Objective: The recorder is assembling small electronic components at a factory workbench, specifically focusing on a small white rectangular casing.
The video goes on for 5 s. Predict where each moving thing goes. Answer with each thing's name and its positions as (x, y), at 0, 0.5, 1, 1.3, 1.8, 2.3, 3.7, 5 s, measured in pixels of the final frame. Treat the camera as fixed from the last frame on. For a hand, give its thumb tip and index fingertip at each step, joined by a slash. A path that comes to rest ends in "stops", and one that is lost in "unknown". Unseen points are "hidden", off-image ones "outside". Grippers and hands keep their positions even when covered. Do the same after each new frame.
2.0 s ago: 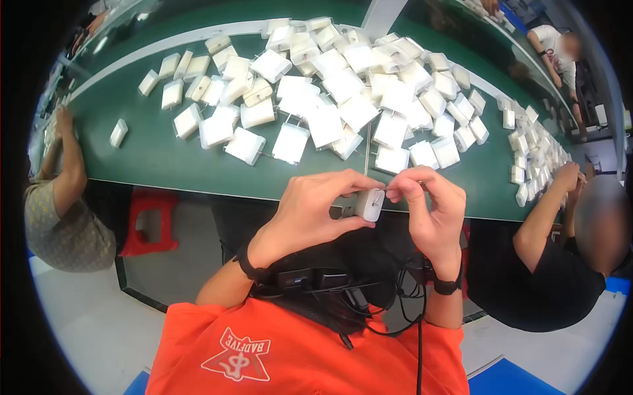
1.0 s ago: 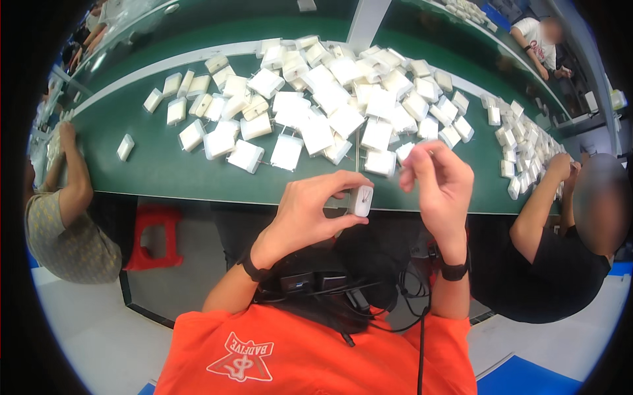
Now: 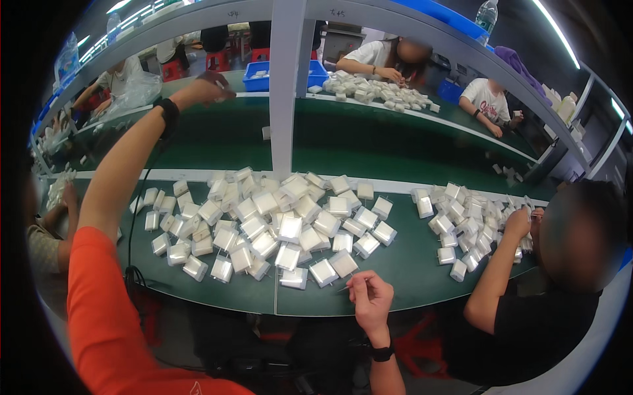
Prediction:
white USB charger: (226, 92) (236, 96) (246, 101) stops
white USB charger: (267, 132) (269, 130) (272, 126) (273, 124) (203, 132) (225, 154) (247, 131) (247, 131)
white USB charger: hidden hidden hidden hidden hidden hidden (155, 231) (268, 299)
left hand: (233, 94)/(225, 87) (277, 124)/(276, 107) (295, 147)/(297, 137) (271, 135)/(281, 121) (192, 146)/(196, 131) (223, 149)/(223, 146) (152, 251)/(161, 216) (272, 304)/(271, 291)
right hand: (355, 275)/(349, 283) (360, 276)/(354, 282) (361, 272)/(355, 280) (361, 272)/(356, 279) (360, 271)/(356, 278) (364, 271)/(359, 278) (365, 269)/(356, 274) (273, 302)/(274, 295)

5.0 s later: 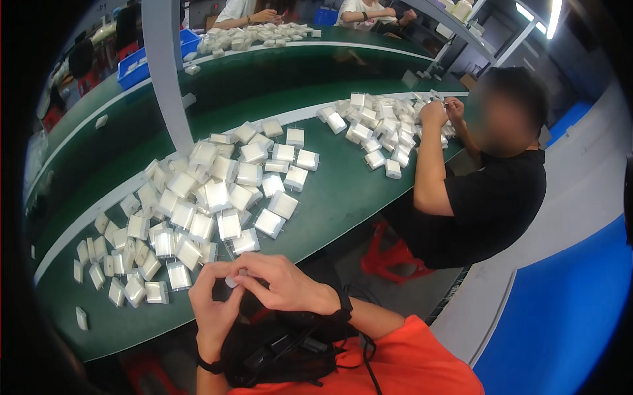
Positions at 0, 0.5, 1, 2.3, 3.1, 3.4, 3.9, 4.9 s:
white USB charger: (234, 279) (245, 270) (247, 272) (241, 286) (247, 280) stops
left hand: (240, 282)/(232, 270) (249, 283)/(243, 259) (252, 287)/(240, 257) (254, 300)/(236, 273) (257, 294)/(243, 263) stops
right hand: (241, 279)/(237, 272) (252, 263)/(248, 261) (253, 258)/(252, 254) (256, 255)/(247, 258) (263, 258)/(263, 255) (261, 256)/(260, 254) (258, 258)/(260, 256) (249, 243)/(254, 248)

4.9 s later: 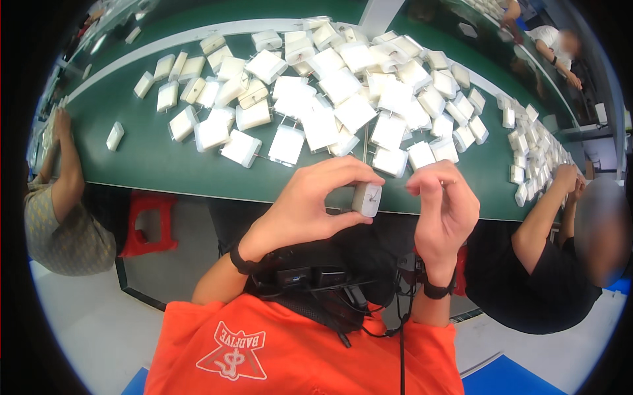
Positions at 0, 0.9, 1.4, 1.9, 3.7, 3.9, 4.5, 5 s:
thin metal pick tool: (417, 189) hidden hidden (414, 189) hidden hidden (403, 169) (411, 178)
left hand: (362, 218)/(378, 181) (366, 217)/(374, 180) (370, 219)/(380, 170) (366, 219)/(378, 181) (367, 214)/(369, 171) (369, 215)/(365, 167) (367, 216)/(375, 174) (367, 215)/(375, 176)
right hand: (411, 168)/(407, 176) (378, 195)/(375, 186) (388, 180)/(388, 174) (414, 183)/(407, 177) (386, 186)/(393, 182) (374, 187)/(388, 181) (404, 161)/(398, 168) (414, 176)/(407, 173)

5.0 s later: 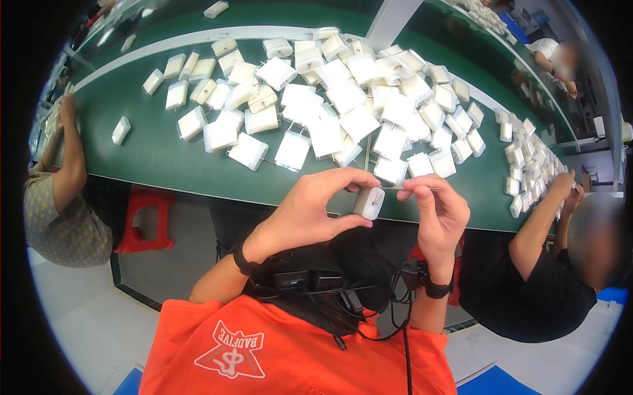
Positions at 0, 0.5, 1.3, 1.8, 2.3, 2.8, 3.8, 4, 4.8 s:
white USB charger: (370, 201) (370, 202) (370, 205) (371, 206) (348, 219) outside outside outside hidden
white USB charger: (216, 9) (216, 9) (216, 9) (216, 9) (216, 9) (216, 9) (282, 72) (329, 155) (363, 198)
thin metal pick tool: (410, 188) (409, 191) (407, 195) (386, 183) (438, 188) (427, 180) (433, 185) (420, 203) hidden
left hand: (367, 222)/(376, 184) (366, 224)/(376, 185) (364, 223)/(377, 188) (364, 223)/(374, 188) (343, 245)/(356, 191) outside (282, 109)/(295, 47) (326, 156)/(339, 132) (359, 217)/(377, 181)
right hand: (413, 185)/(406, 183) (412, 187)/(404, 182) (403, 189)/(404, 184) (386, 170)/(393, 174) (458, 178)/(445, 188) (431, 171)/(424, 179) (449, 182)/(434, 187) (438, 202)/(422, 195) (386, 199)/(390, 183)

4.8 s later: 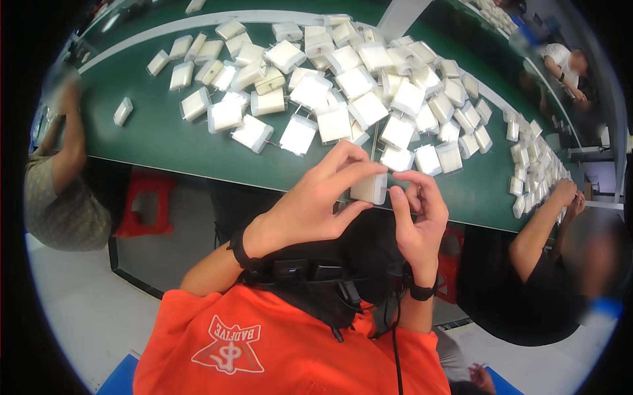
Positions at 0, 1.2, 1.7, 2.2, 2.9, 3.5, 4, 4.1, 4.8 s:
right hand: (390, 191)/(396, 175) (378, 189)/(389, 181) (379, 179)/(380, 168) (383, 179)/(389, 169) (415, 182)/(403, 175) (407, 177)/(408, 173) (404, 177)/(405, 176) (395, 178)/(397, 174) (382, 199)/(391, 185)

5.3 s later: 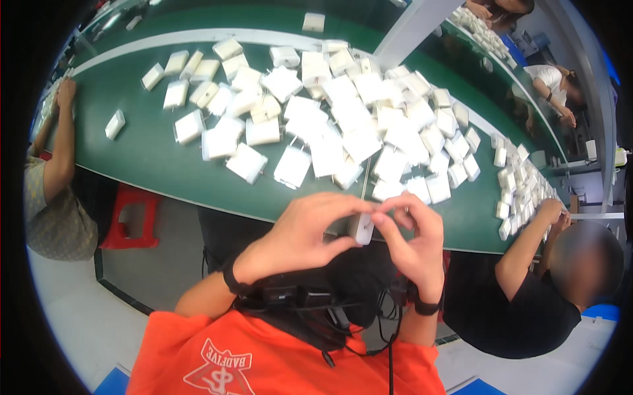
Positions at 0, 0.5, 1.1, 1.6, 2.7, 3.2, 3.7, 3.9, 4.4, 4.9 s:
right hand: (374, 216)/(382, 210) (379, 215)/(378, 205) (387, 227)/(379, 218) (388, 222)/(389, 213) (378, 216)/(369, 208) (389, 218)/(378, 213) (386, 220)/(375, 211) (386, 218)/(376, 209) (385, 215)/(374, 208) (381, 219)/(368, 211)

